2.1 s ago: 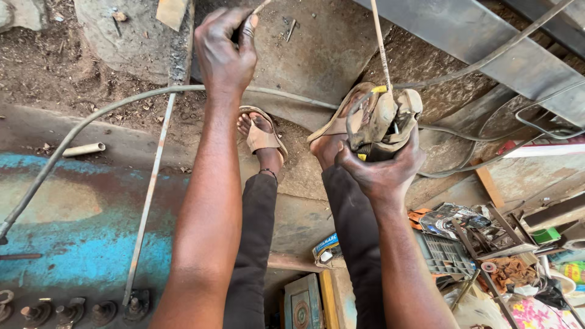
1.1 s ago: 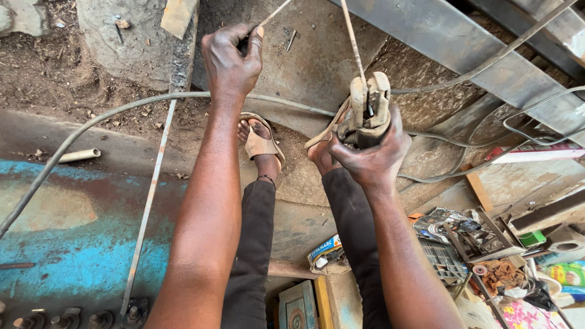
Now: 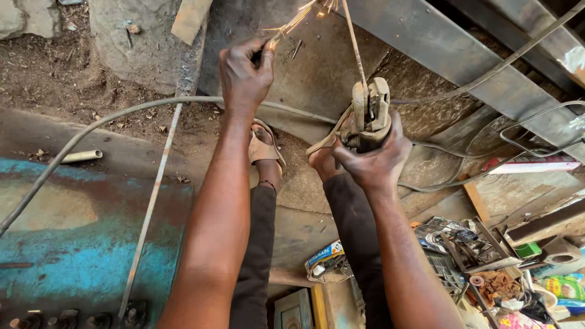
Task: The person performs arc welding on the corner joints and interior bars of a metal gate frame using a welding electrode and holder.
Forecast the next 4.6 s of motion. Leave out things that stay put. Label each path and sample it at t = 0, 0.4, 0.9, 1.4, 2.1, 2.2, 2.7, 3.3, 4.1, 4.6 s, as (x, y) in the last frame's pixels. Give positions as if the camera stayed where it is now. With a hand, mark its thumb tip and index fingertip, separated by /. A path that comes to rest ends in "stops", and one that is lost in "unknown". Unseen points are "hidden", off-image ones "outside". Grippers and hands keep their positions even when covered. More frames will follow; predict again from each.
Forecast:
welding electrode holder with clamped electrode: (371, 115) (403, 109) (417, 105) (364, 108) (365, 107) stops
thin loose welding filler rod: (292, 22) (295, 16) (298, 15) (299, 12) (294, 25) (287, 31) (302, 12) (303, 12) (307, 12) (309, 13)
left hand: (267, 44)/(267, 45) (270, 46)/(272, 46) (269, 46)/(270, 43) (271, 53)/(275, 50) (276, 46)/(272, 45) (277, 46)/(273, 45) (276, 52)/(280, 46) (277, 47)/(275, 49) (286, 46)/(278, 45) (286, 47)/(287, 48)
right hand: (336, 137)/(371, 107) (368, 128)/(389, 105) (364, 127)/(407, 111) (335, 133)/(365, 108) (332, 132)/(365, 113) (333, 130)/(365, 111) (333, 128)/(367, 109) (334, 127)/(366, 101) (334, 126)/(365, 106) (335, 127)/(365, 108)

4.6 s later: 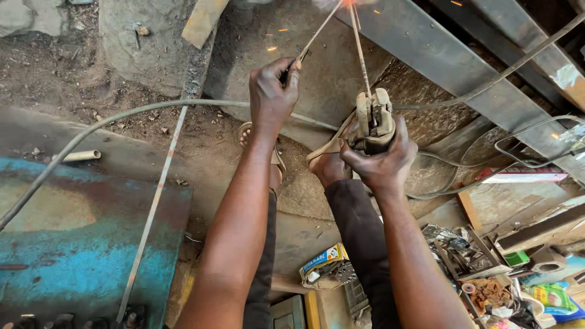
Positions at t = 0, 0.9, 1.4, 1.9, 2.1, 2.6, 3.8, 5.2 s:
thin loose welding filler rod: (319, 32) (307, 47) (317, 35) (318, 38) (320, 32) (321, 33) (320, 43) (323, 40)
left hand: (296, 63)/(297, 64) (294, 63)/(296, 68) (297, 64)/(297, 71) (302, 64)/(305, 75) (303, 63)/(304, 78) (304, 64)/(306, 76) (299, 71)/(298, 68) (306, 65)/(298, 73)

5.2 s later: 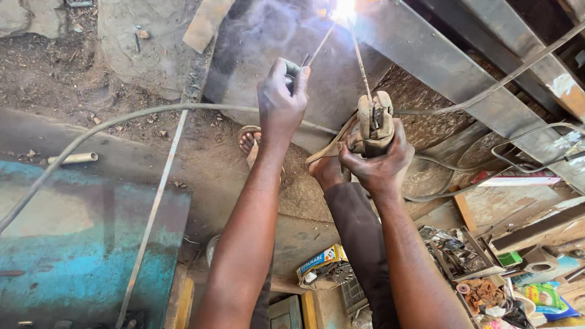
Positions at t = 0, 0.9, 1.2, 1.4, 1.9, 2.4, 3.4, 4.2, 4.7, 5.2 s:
welding electrode holder with clamped electrode: (376, 124) (341, 123) (409, 126) (409, 131) (357, 130) (362, 130) (367, 131) (369, 131) (366, 128) (365, 127)
thin loose welding filler rod: (323, 43) (318, 62) (263, 120) (260, 159) (290, 139) (294, 139) (298, 137) (297, 135) stops
left hand: (305, 67)/(296, 76) (299, 92)/(300, 95) (293, 156)/(290, 146) (303, 179)/(304, 170) (324, 167)/(322, 154) (328, 170)/(333, 169) (331, 170)/(332, 166) (332, 169)/(333, 167) (333, 169)/(335, 164) (332, 168)/(332, 161)
right hand: (343, 142)/(371, 121) (331, 149)/(364, 116) (406, 126)/(396, 116) (365, 149)/(382, 127) (332, 152)/(360, 130) (335, 150)/(362, 132) (334, 148)/(365, 130) (337, 146)/(363, 125) (335, 146)/(359, 131) (334, 146)/(357, 133)

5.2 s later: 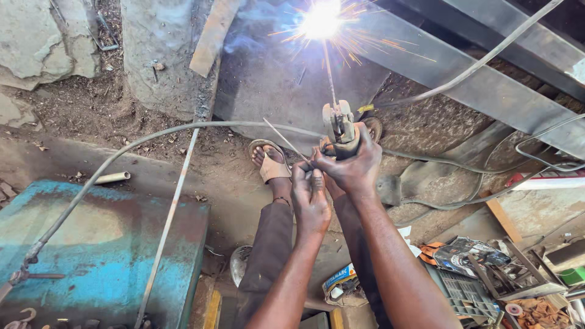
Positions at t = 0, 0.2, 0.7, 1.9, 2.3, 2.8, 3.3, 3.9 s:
right hand: (314, 149)/(336, 136) (313, 150)/(337, 132) (315, 148)/(344, 129) (314, 143)/(338, 127) (315, 144)/(339, 126) (317, 142)/(341, 122) (316, 143)/(341, 119) (314, 144)/(336, 120)

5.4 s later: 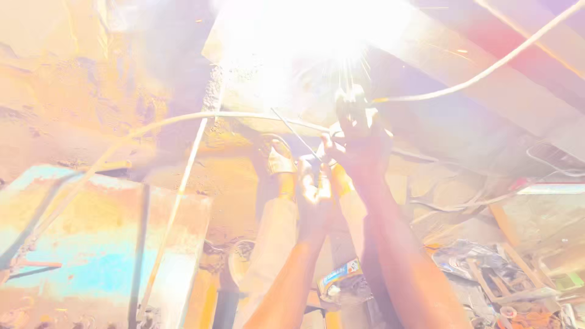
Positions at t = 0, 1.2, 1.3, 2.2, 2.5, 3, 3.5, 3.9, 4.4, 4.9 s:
welding electrode holder with clamped electrode: (353, 116) (351, 117) (349, 115) (365, 126) (367, 130) (353, 136) (352, 144) (343, 142) (340, 136) (339, 133)
thin loose welding filler rod: (294, 133) (295, 134) (295, 133) (295, 97) (296, 77) (290, 75) (286, 76) (295, 82) (301, 87) (300, 100)
left hand: (320, 170)/(308, 155) (326, 166)/(327, 164) (324, 168)/(326, 167) (278, 133)/(278, 130) (282, 114)/(282, 109) (278, 114)/(278, 107) (282, 114)/(283, 105) (292, 118)/(294, 109) (303, 121)/(302, 110) (301, 122)/(299, 110)
right hand: (325, 135)/(353, 116) (324, 136)/(349, 120) (324, 137)/(350, 119) (338, 146)/(363, 121) (340, 153)/(367, 127) (335, 154)/(358, 123) (328, 163)/(353, 137) (321, 162)/(345, 138) (319, 157)/(341, 140) (319, 155)/(341, 134)

